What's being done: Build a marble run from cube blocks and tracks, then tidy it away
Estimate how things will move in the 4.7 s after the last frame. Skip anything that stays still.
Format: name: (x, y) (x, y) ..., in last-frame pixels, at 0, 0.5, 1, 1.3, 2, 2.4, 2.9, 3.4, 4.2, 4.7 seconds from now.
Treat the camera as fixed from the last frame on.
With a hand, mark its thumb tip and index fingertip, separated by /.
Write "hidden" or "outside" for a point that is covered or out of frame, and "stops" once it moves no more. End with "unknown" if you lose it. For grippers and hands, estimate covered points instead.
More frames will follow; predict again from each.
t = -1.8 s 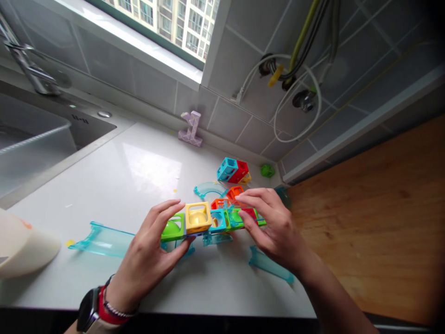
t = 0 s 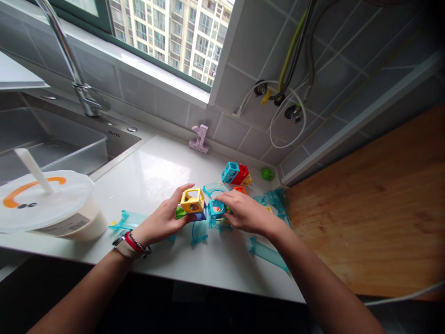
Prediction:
green and blue cube block cluster: (186, 213) (182, 205) (178, 199) (179, 200) (172, 198) stops
yellow cube block: (193, 199) (182, 193) (179, 187) (184, 189) (183, 185) stops
teal cube block: (217, 209) (216, 200) (231, 183) (217, 192) (214, 198) (223, 206) (223, 207) (223, 206) (221, 206) (225, 205)
left hand: (198, 215)/(198, 186) (194, 207)/(186, 179) (187, 200)/(175, 173) (183, 200)/(180, 173) (219, 207)/(221, 190) (227, 219)/(227, 199) (224, 221)/(226, 199) (224, 217)/(225, 198) (225, 214)/(223, 197) (227, 216)/(219, 199)
right hand: (224, 213)/(212, 203) (223, 210)/(215, 194) (234, 193)/(232, 170) (222, 203)/(220, 175) (233, 209)/(235, 186) (246, 218)/(247, 197) stops

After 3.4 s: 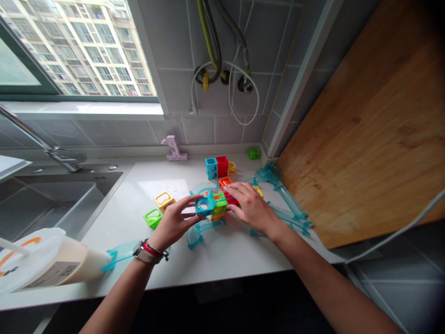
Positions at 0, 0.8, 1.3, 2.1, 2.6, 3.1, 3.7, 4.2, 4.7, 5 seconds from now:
green and blue cube block cluster: (156, 216) (156, 216) (156, 216) (156, 216) (161, 216) (172, 210) (173, 209) (170, 213) (163, 211) (157, 210)
yellow cube block: (165, 200) (165, 200) (165, 200) (165, 200) (166, 202) (179, 200) (184, 197) (175, 201) (169, 201) (168, 196)
left hand: (205, 216)/(204, 197) (202, 213)/(200, 197) (206, 214)/(196, 201) (201, 213)/(196, 196) (170, 221)/(156, 198) (183, 215)/(179, 193) (186, 213)/(183, 189) (181, 216)/(177, 194) (172, 213)/(164, 188) (194, 224)/(200, 203)
right hand: (230, 205)/(221, 188) (229, 205)/(222, 188) (228, 205)/(222, 188) (227, 206)/(222, 188) (230, 219)/(225, 217) (225, 224)/(221, 216) (222, 221)/(222, 221) stops

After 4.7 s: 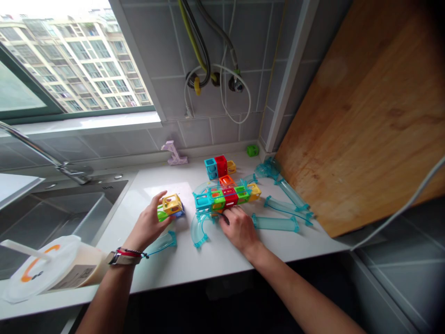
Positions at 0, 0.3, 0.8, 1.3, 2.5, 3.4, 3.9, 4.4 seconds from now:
teal cube block: (204, 202) (204, 202) (204, 203) (203, 203) (200, 206) (210, 208) (208, 209) (208, 214)
multicolored cube marble run structure: (230, 196) (230, 196) (230, 196) (230, 196) (227, 196) (238, 198) (237, 199) (238, 203)
curved clear teal track: (199, 231) (199, 231) (199, 231) (199, 231) (196, 235) (185, 238) stops
left hand: (176, 215)/(167, 192) (197, 223)/(200, 203) (199, 217)/(205, 205) (200, 215)/(198, 196) (203, 240)/(196, 224) (221, 179)/(233, 172) (231, 191)/(241, 185) unknown
right hand: (223, 217)/(222, 220) (222, 217)/(222, 220) (221, 216)/(222, 220) (221, 217)/(221, 218) (251, 199)/(241, 184) (261, 198)/(251, 186) (255, 205)/(241, 183) (256, 206)/(242, 188)

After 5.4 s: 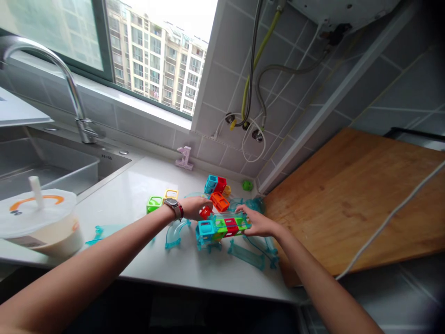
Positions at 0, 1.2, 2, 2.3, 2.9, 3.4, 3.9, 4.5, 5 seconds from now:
teal cube block: (207, 230) (204, 232) (209, 240) stops
multicolored cube marble run structure: (230, 226) (229, 226) (225, 223) (226, 222) (227, 222) (225, 220) (224, 220) (222, 224) (221, 223)
orange cube block: (205, 212) hidden (196, 206) stops
straight clear teal track: (246, 255) (246, 255) (246, 255) (246, 255) (246, 255) (246, 255) (246, 255) (246, 255) (244, 243)
left hand: (205, 219)/(211, 212) (201, 213)/(214, 209) (217, 218)/(218, 220) (221, 215)/(219, 215) (223, 216)/(219, 215) (223, 212)/(222, 210) (221, 214)/(223, 209) (219, 219)/(222, 208) (226, 202)/(229, 207)
right hand: (245, 233)/(236, 214) (245, 232)/(231, 214) (240, 221)/(222, 205) (240, 221)/(222, 204) (240, 220)/(223, 203) (234, 217)/(221, 198) (242, 218)/(243, 200) (246, 232)/(253, 218) (240, 241)/(234, 228)

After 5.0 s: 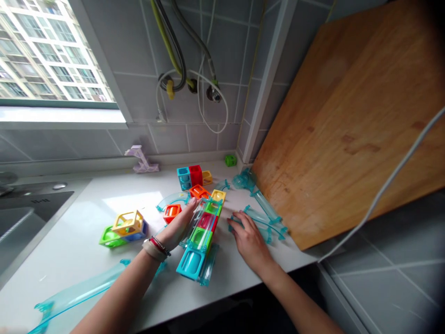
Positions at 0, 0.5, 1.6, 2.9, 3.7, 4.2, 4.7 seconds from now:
green and blue cube block cluster: (120, 235) (120, 235) (120, 235) (120, 235) (129, 238) (125, 245) (117, 259)
teal cube block: (191, 263) (191, 263) (195, 253) (191, 257) (188, 259) stops
multicolored cube marble run structure: (205, 224) (205, 223) (216, 221) (213, 224) stops
straight clear teal track: (243, 227) (257, 231) stops
left hand: (200, 199)/(211, 199) (200, 196)/(215, 198) (184, 201)/(195, 203) (172, 278)/(166, 249) (138, 233)/(133, 210) (165, 215)/(161, 198) (177, 209)/(178, 195)
right hand: (236, 230)/(225, 220) (224, 219)/(219, 212) (227, 217)/(228, 207) (230, 221)/(229, 214) (229, 223)/(230, 218) stops

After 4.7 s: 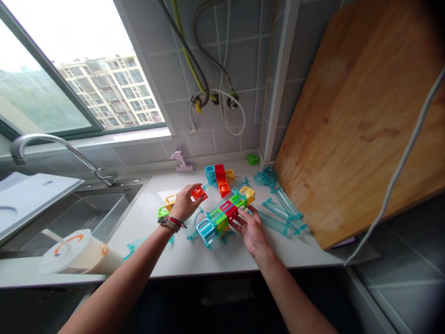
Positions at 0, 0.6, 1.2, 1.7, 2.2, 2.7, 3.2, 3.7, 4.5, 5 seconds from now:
yellow cube block: (171, 200) (171, 200) (171, 200) (171, 200) (171, 200) (171, 200) (171, 200) (171, 200) (171, 197) (176, 188)
orange cube block: (198, 194) (200, 195) (182, 222) (191, 240) (190, 236) stops
left hand: (203, 197)/(204, 187) (196, 200)/(209, 190) (187, 225)/(187, 210) (197, 245)/(189, 227) (197, 242)/(192, 223) (197, 240)/(192, 223) (195, 238)/(188, 218) (172, 205)/(163, 190) (178, 198)/(175, 187) (183, 190)/(181, 183)

